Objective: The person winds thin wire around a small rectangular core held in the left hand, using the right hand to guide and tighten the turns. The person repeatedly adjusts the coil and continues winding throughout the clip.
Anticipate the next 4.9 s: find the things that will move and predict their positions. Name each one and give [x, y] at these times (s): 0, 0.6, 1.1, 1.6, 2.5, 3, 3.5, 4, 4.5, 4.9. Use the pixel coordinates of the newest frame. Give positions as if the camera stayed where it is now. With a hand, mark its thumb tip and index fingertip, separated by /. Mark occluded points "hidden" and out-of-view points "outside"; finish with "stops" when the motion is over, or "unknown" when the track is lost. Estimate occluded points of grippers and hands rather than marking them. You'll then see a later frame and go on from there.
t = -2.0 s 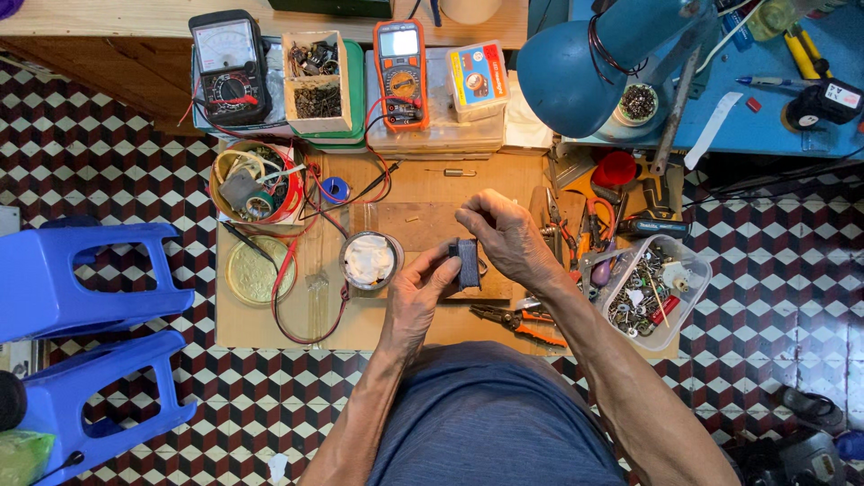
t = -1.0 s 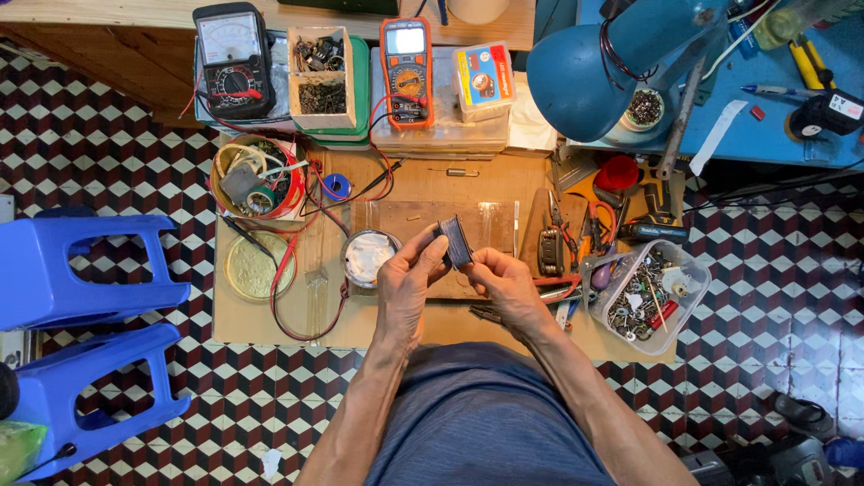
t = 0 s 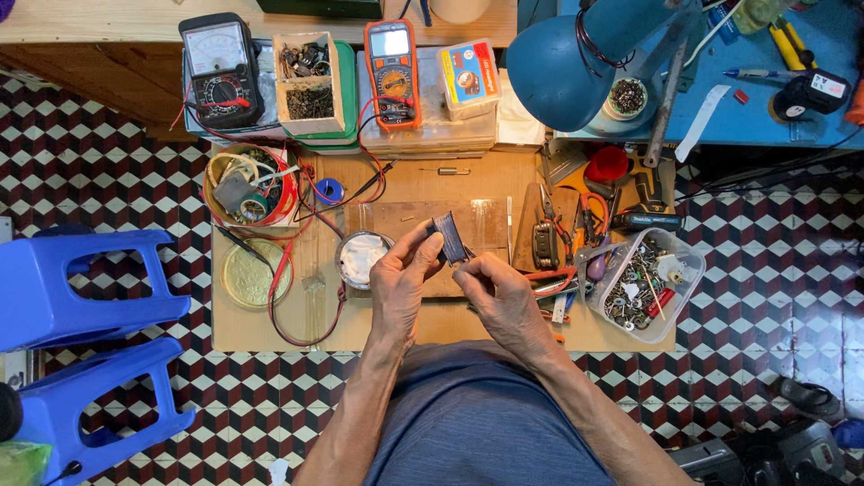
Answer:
small dark rectangular wire-wound core: [450, 239] [448, 240] [446, 237] [453, 265] [457, 267] [455, 270] [455, 268] [434, 232] stops
left hand: [434, 241]/[434, 223] [431, 240]/[432, 224] [433, 240]/[431, 220] [438, 254]/[445, 237] [443, 265]/[446, 245] [444, 269]/[441, 244] [441, 268]/[444, 243] [415, 235]/[419, 223] [420, 235]/[421, 222] [423, 230]/[424, 217]
right hand: [459, 278]/[464, 281] [457, 282]/[463, 281] [452, 284]/[456, 286] [449, 243]/[453, 234] [456, 227]/[460, 234] [452, 231]/[457, 239] [457, 225]/[460, 239] [459, 258]/[460, 262] [453, 268]/[463, 271] [453, 266]/[460, 269]

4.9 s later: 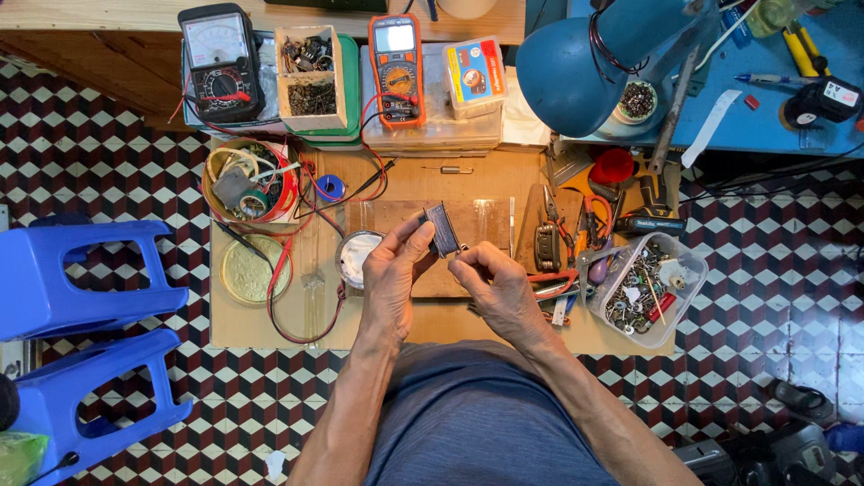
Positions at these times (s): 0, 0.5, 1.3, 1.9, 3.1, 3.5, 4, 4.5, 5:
small dark rectangular wire-wound core: [441, 231] [448, 243] [450, 255] [451, 258] [444, 236] [444, 235] [443, 236] [452, 259] [460, 262]
left hand: [425, 230]/[426, 217] [437, 244]/[433, 222] [436, 253]/[440, 235] [438, 256]/[438, 235] [427, 236]/[427, 219] [425, 236]/[425, 219] [426, 237]/[425, 219] [442, 258]/[442, 233] [448, 261]/[449, 237]
right hand: [455, 267]/[461, 270] [457, 248]/[456, 256] [448, 216]/[458, 214] [446, 218]/[458, 219] [455, 273]/[457, 281] [453, 275]/[456, 282] [450, 276]/[456, 282] [450, 228]/[455, 224] [457, 219]/[466, 218]

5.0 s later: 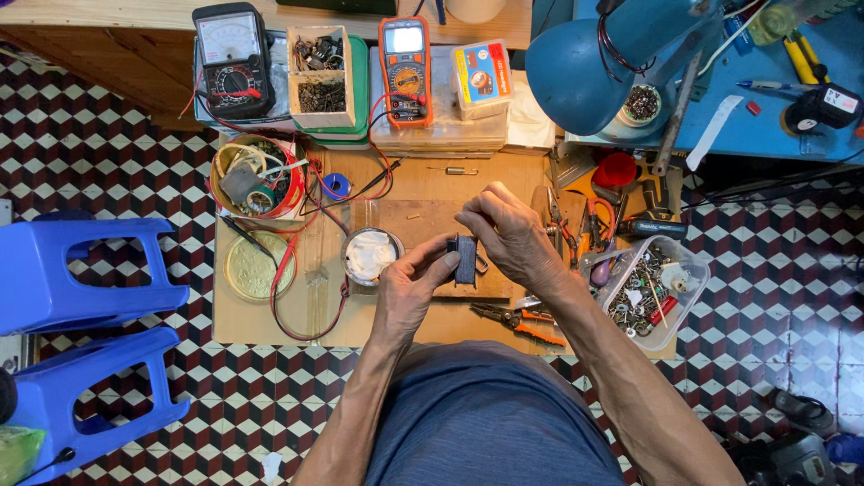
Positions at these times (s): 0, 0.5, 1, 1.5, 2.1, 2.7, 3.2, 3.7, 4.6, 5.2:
small dark rectangular wire-wound core: [464, 261] [467, 258] [449, 240] [445, 235] [446, 234] [449, 234] [458, 258] [459, 258] [452, 236] [450, 239]
left hand: [453, 259]/[454, 236] [452, 257]/[457, 237] [432, 238]/[433, 223] [430, 236]/[431, 220] [430, 233]/[431, 217] [434, 237]/[431, 218] [447, 257]/[444, 234] [449, 259]/[444, 236] [435, 235]/[435, 219] [439, 243]/[432, 222]
right hand: [463, 217]/[471, 217] [466, 231]/[465, 245] [459, 277]/[463, 281] [456, 276]/[463, 280] [456, 275]/[463, 281] [456, 271]/[458, 279] [457, 226]/[465, 227] [457, 222]/[466, 220] [466, 279]/[468, 286] [464, 272]/[464, 278]

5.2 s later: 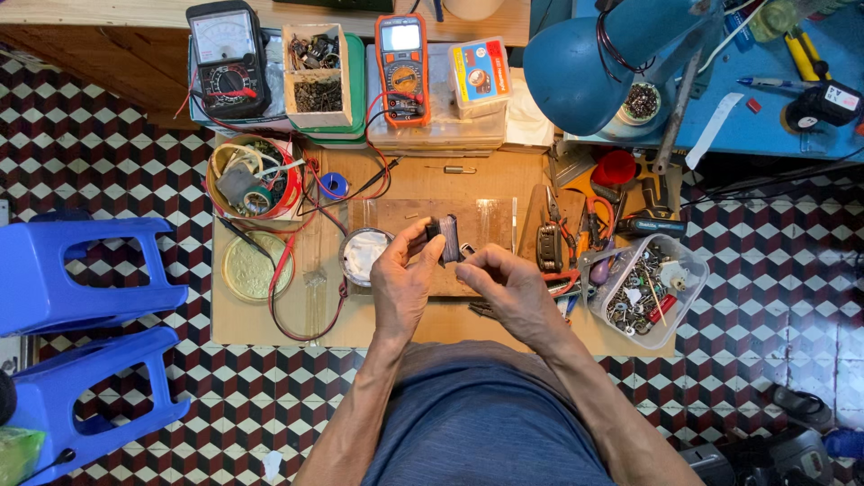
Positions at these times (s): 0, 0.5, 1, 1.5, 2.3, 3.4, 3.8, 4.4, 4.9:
small dark rectangular wire-wound core: [448, 239] [459, 260] [461, 261] [457, 243] [456, 237] [463, 256] [465, 258] [456, 236] [458, 233]
left hand: [438, 243]/[430, 222] [449, 260]/[446, 236] [449, 260]/[445, 237] [440, 239]/[442, 224] [439, 237]/[438, 220] [452, 256]/[448, 233] [454, 256]/[449, 235] [439, 233]/[439, 218] [442, 231]/[440, 216]
right hand: [462, 272]/[463, 279] [459, 222]/[468, 224] [459, 219]/[468, 230] [471, 270]/[468, 279] [472, 275]/[467, 284] [465, 217]/[472, 220] [465, 217]/[472, 220] [470, 272]/[468, 282] [468, 277]/[467, 284]

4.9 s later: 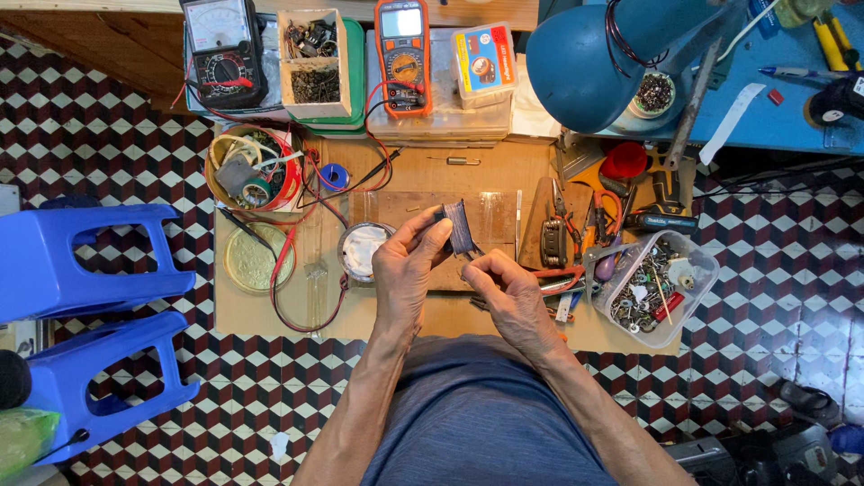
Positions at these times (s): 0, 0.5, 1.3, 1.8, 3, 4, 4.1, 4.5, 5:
small dark rectangular wire-wound core: [459, 228] [455, 231] [468, 260] [471, 261] [465, 233] [470, 262] [472, 263] [473, 262] [459, 236]
left hand: [442, 227]/[441, 210] [444, 232]/[438, 210] [459, 258]/[454, 237] [461, 257]/[456, 237] [447, 231]/[447, 215] [462, 259]/[460, 238] [463, 259]/[461, 239] [463, 259]/[461, 236] [443, 233]/[442, 217]
right hand: [469, 273]/[467, 280] [475, 263]/[473, 273] [472, 213]/[483, 215] [473, 214]/[486, 220] [481, 275]/[481, 282] [471, 214]/[482, 214] [475, 213]/[485, 215] [477, 213]/[487, 215] [480, 269]/[479, 279]

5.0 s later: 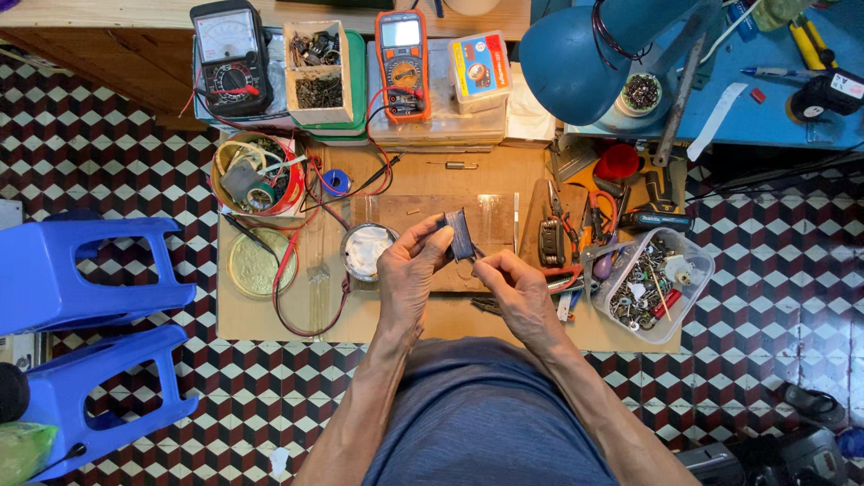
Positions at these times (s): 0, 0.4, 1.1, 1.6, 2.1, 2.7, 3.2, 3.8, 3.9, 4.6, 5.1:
small dark rectangular wire-wound core: [459, 235] [459, 233] [457, 232] [463, 248] [475, 265] [478, 259] [480, 259] [473, 230] [474, 229] [472, 227] [477, 245]
left hand: [443, 232]/[442, 217] [441, 230]/[442, 216] [440, 231]/[441, 217] [455, 248]/[449, 228] [467, 261]/[465, 240] [468, 256]/[467, 234] [467, 256]/[467, 234] [457, 227]/[457, 212] [457, 227]/[457, 210] [457, 225]/[455, 210] [467, 244]/[462, 221]
right hand: [480, 267]/[479, 278] [475, 278]/[474, 284] [473, 282]/[473, 289] [484, 258]/[484, 265] [479, 220]/[486, 221] [482, 214]/[492, 214] [483, 212]/[493, 218] [484, 266]/[481, 278] [485, 266]/[482, 278] [485, 263]/[481, 273] [487, 211]/[494, 219]

